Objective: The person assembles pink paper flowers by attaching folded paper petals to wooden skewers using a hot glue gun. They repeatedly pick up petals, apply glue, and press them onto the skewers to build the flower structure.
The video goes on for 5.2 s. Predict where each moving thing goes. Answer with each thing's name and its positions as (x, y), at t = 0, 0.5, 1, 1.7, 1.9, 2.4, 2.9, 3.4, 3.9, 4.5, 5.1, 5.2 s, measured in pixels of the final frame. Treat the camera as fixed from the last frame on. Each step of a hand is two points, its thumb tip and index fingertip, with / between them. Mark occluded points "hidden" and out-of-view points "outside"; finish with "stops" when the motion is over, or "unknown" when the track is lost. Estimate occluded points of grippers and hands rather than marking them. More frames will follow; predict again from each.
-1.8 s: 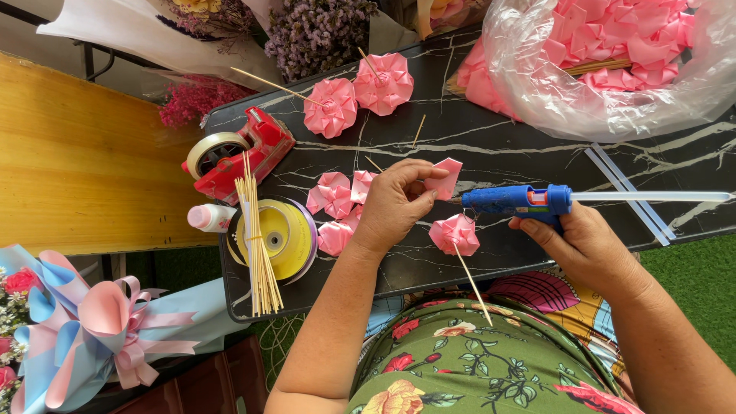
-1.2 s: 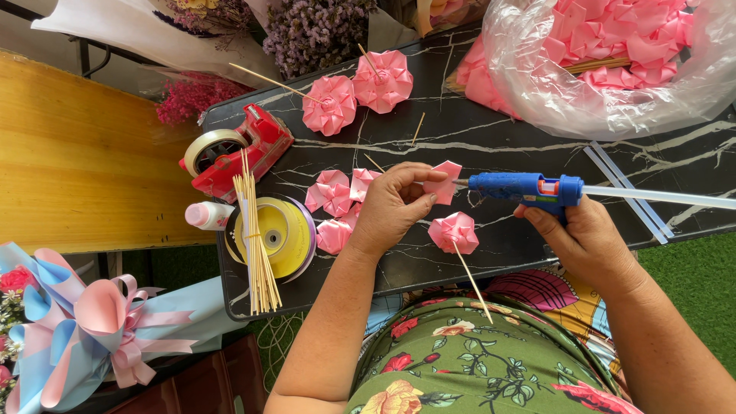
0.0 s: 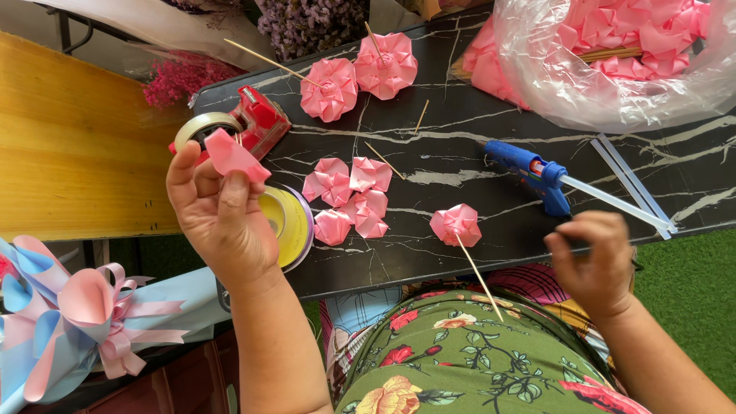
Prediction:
pink flower on a wooden skewer: (455, 225) (457, 254) (446, 266) (453, 270) (449, 270) (445, 265) (445, 264) (443, 261) (443, 242) (432, 237) stops
folded pink petal: (235, 159) (362, 219) (424, 271) (438, 276) hidden hidden hidden hidden hidden hidden hidden hidden
left hand: (248, 173)/(207, 151) (365, 227)/(352, 216) (416, 278)/(417, 280) (446, 295)/(438, 289) (444, 281)/(430, 288) (446, 277)/(433, 258) (446, 278)/(420, 244) (438, 251)/(434, 247) (453, 268)/(445, 245) (453, 259)/(439, 242) (425, 231)/(423, 230) (424, 232)/(421, 233)
right hand: (547, 235)/(561, 224) (465, 242)/(461, 240) (471, 255)/(464, 252) (474, 266)/(466, 262) (469, 270)/(462, 266) (469, 275)/(461, 269) (476, 280)/(464, 272) (471, 281)/(461, 272) (475, 259)/(469, 251) (461, 245)/(455, 236) (451, 261)/(441, 256) (451, 262)/(441, 257)

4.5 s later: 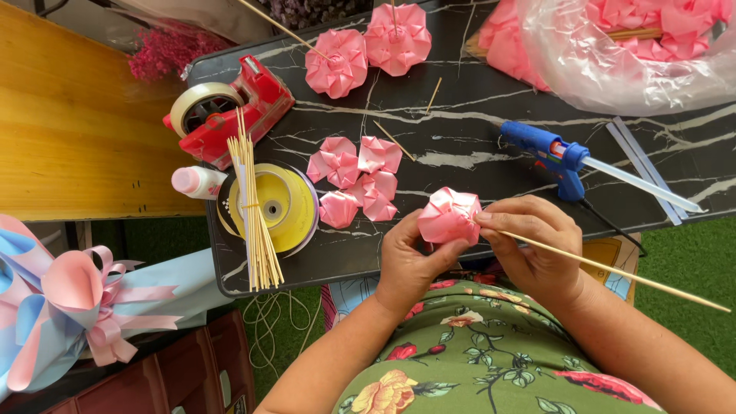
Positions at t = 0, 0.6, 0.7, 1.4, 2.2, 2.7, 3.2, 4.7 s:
folded pink petal: (379, 155) (379, 155) (379, 155) (379, 155) (379, 155) (379, 155) (379, 155) (431, 150)
left hand: (471, 241)/(455, 223) (442, 212)/(438, 211) (441, 212)/(436, 213) (435, 208)/(436, 201) (459, 235)/(451, 216) (460, 242)/(448, 224) (435, 240)/(426, 229) (427, 163)/(430, 134)
right hand: (484, 226)/(478, 216) (474, 242)/(463, 236) (473, 243)/(462, 237) (481, 244)/(472, 238) (482, 228)/(477, 220) (473, 223)/(471, 219) (483, 217)/(482, 210) (538, 185)/(533, 170)

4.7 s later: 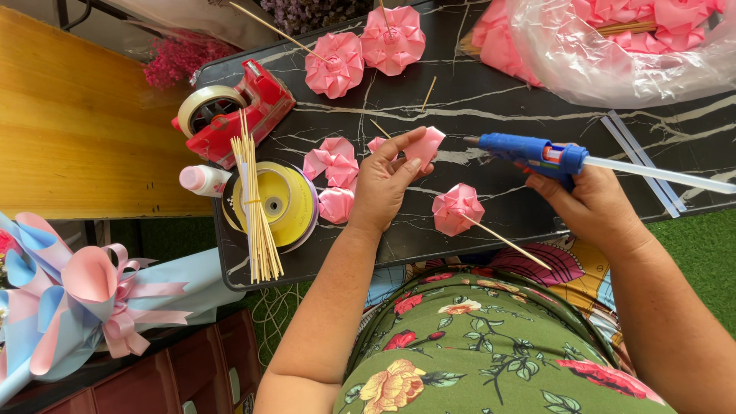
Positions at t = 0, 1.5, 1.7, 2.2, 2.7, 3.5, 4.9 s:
blue hot glue gun: (537, 155) (513, 175) (515, 168) (525, 157) (534, 147) (536, 138) (536, 138)
pink flower on a wooden skewer: (458, 209) (458, 209) (458, 209) (458, 209) (458, 209) (458, 209) (458, 235)
folded pink petal: (424, 147) (439, 149) (438, 151) (439, 153) (433, 146) (382, 169) (441, 236)
left hand: (421, 160)/(424, 132) (430, 160)/(435, 136) (430, 163)/(436, 137) (431, 168)/(438, 140) (424, 162)/(425, 130) (383, 174)/(374, 166) (452, 256)/(441, 257)
right hand: (532, 180)/(527, 165) (512, 195)/(516, 181) (514, 190)/(519, 176) (521, 180)/(529, 170) (530, 170)/(536, 156) (477, 240)/(485, 204) (486, 222)/(473, 233)

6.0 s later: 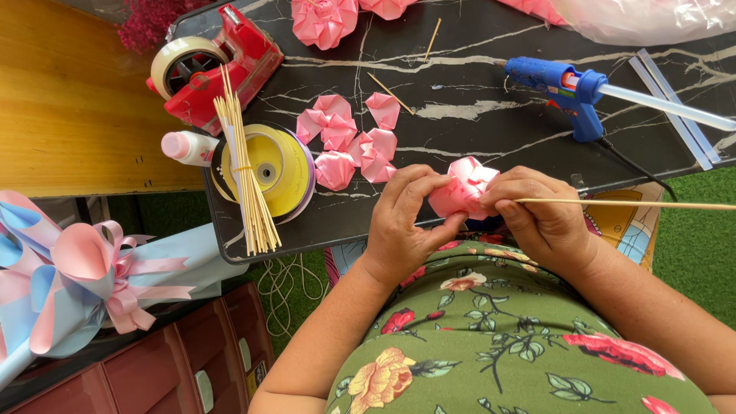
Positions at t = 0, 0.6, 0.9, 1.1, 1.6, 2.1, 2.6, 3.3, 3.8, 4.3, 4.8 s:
pink flower on a wooden skewer: (465, 189) (466, 187) (469, 189) (468, 193) (464, 172) (464, 174) (459, 193) (459, 189) (455, 201) (455, 198) (456, 193)
left hand: (462, 209)/(448, 179) (462, 210)/(455, 185) (452, 195)/(445, 173) (457, 193)/(453, 186) (473, 213)/(456, 183) (473, 232)/(449, 191) (451, 198)/(444, 197) (444, 195)/(439, 186) (429, 185)/(435, 174) (451, 197)/(442, 198) (451, 216)/(443, 208)
right hand: (504, 199)/(484, 200) (504, 204)/(483, 202) (507, 211)/(487, 205) (506, 218)/(485, 212) (507, 185)/(487, 179) (512, 188)/(490, 181) (505, 219)/(482, 206) (499, 218)/(477, 207) (486, 236)/(468, 225) (473, 240)/(462, 229) (484, 235)/(469, 223)

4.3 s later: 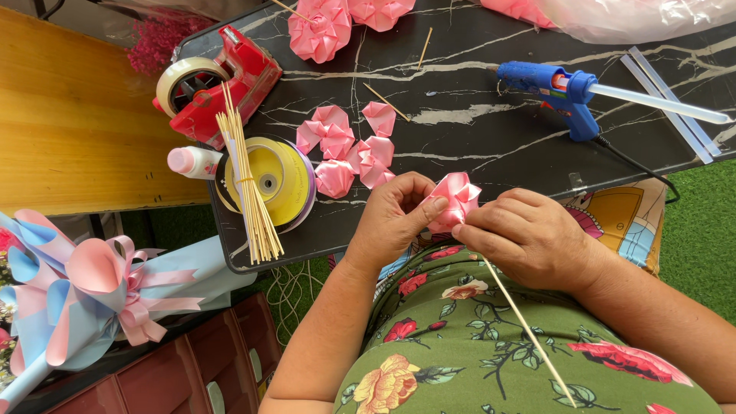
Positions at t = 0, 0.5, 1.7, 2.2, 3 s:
pink flower on a wooden skewer: (452, 201) (454, 196) (460, 185) stops
left hand: (447, 200)/(440, 202) (449, 220)/(442, 212) (448, 221)/(436, 188) (469, 222)/(451, 204) (445, 200)/(439, 189)
right hand: (469, 243)/(458, 232) (480, 237)/(465, 226) (497, 210)/(481, 200) (499, 201)/(484, 193) (493, 193)/(481, 189)

